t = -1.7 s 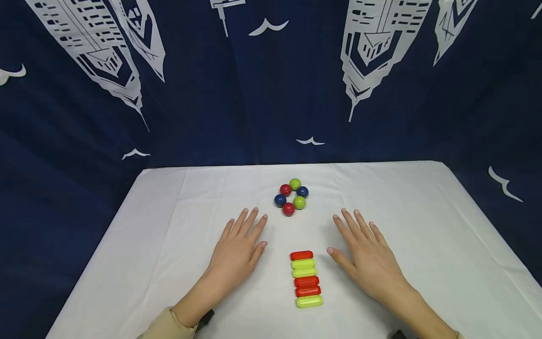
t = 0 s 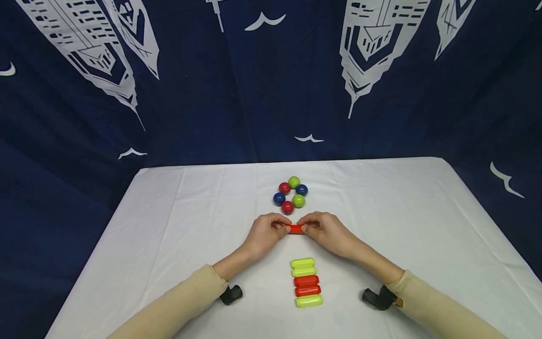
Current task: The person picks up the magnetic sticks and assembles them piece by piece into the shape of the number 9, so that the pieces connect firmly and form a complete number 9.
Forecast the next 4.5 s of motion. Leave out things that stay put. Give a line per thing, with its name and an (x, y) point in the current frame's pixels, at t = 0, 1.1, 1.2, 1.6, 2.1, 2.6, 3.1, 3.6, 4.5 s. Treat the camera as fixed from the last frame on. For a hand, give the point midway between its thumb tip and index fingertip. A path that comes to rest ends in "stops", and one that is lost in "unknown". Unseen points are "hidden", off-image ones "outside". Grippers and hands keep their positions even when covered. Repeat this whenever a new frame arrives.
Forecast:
red magnetic stick: (296, 229) (292, 223) (292, 223) (293, 222) (293, 220) (297, 219) (300, 216) (297, 211) (295, 210)
green magnetic ball: (299, 201) (299, 201) (300, 201) (304, 209) (309, 218) (314, 216) (317, 214) (313, 209) (312, 210)
left hand: (296, 227) (293, 222) (293, 222) (293, 222) (292, 218) (294, 207) (290, 207) (286, 210) (299, 251)
right hand: (307, 228) (306, 202) (306, 203) (309, 211) (314, 219) (318, 218) (322, 215) (318, 210) (316, 209)

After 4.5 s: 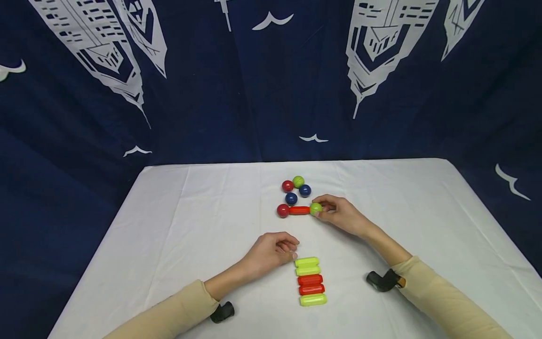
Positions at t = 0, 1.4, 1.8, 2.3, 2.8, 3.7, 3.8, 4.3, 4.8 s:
yellow-green magnetic stick: (307, 262) (284, 231) (282, 224) stops
blue magnetic ball: (291, 199) (291, 199) (291, 199) (291, 199) (291, 199) (293, 197) (292, 196) (277, 193) (275, 215)
left hand: (303, 250) (290, 229) (286, 221) (287, 221) (282, 211) (299, 196) (298, 196) (283, 192) (282, 217)

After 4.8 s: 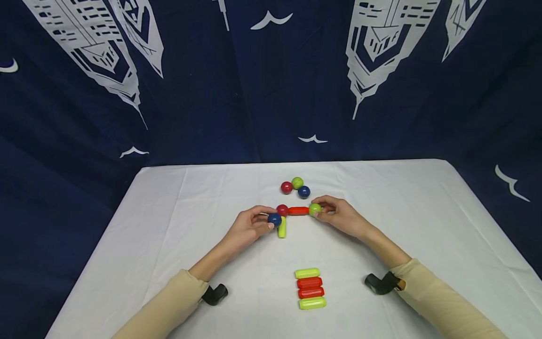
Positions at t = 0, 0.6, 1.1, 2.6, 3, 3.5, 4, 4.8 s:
blue magnetic ball: (274, 220) (279, 241) stops
yellow-green magnetic stick: (307, 273) (307, 273) (307, 273) (307, 273) (307, 273) (306, 257) (301, 244) (300, 242)
left hand: (281, 219) (286, 242) stops
right hand: (319, 209) (319, 209) (324, 207) (297, 234) (312, 266) (313, 257) (308, 245) (318, 247)

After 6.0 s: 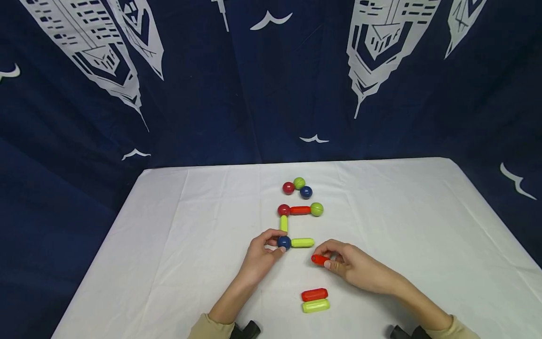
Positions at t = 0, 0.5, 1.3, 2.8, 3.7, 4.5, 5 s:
red magnetic stick: (322, 261) (322, 226) stops
blue magnetic ball: (306, 192) (306, 192) (306, 192) (305, 192) (327, 209) (321, 242) (322, 242)
right hand: (324, 260) (328, 224) (330, 223) (312, 192) (333, 207) (327, 243) (324, 229)

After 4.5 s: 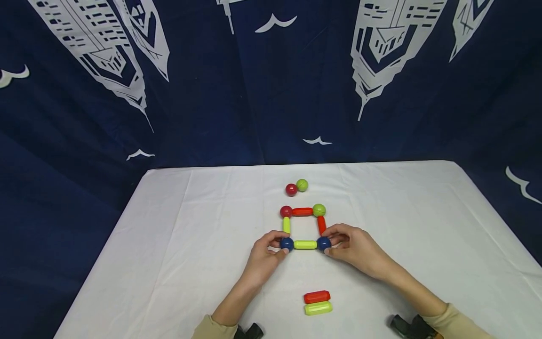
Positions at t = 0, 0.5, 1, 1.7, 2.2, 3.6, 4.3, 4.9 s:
red magnetic stick: (317, 297) (317, 297) (317, 297) (317, 297) (317, 297) (326, 276) (329, 263) (328, 263)
right hand: (330, 245) (327, 231) (328, 233) (326, 241) (328, 242) (328, 277) (332, 259) (341, 231)

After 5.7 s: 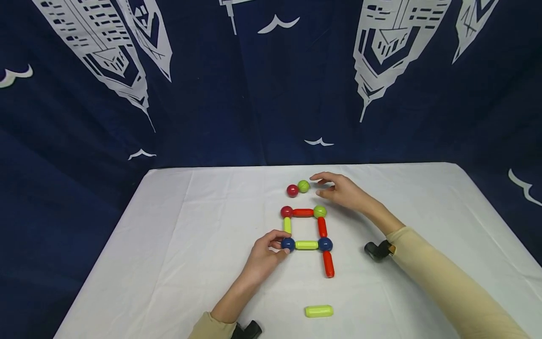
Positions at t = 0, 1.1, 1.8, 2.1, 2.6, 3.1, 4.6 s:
green magnetic ball: (303, 186) (315, 188) (332, 211) (340, 225) (346, 259) (340, 288) (334, 286)
left hand: (296, 243) (296, 243) (297, 244) (296, 244) (297, 243) (297, 244) (322, 310)
right hand: (320, 187) (317, 189) (336, 213) (342, 227) (349, 261) (341, 290) (337, 285)

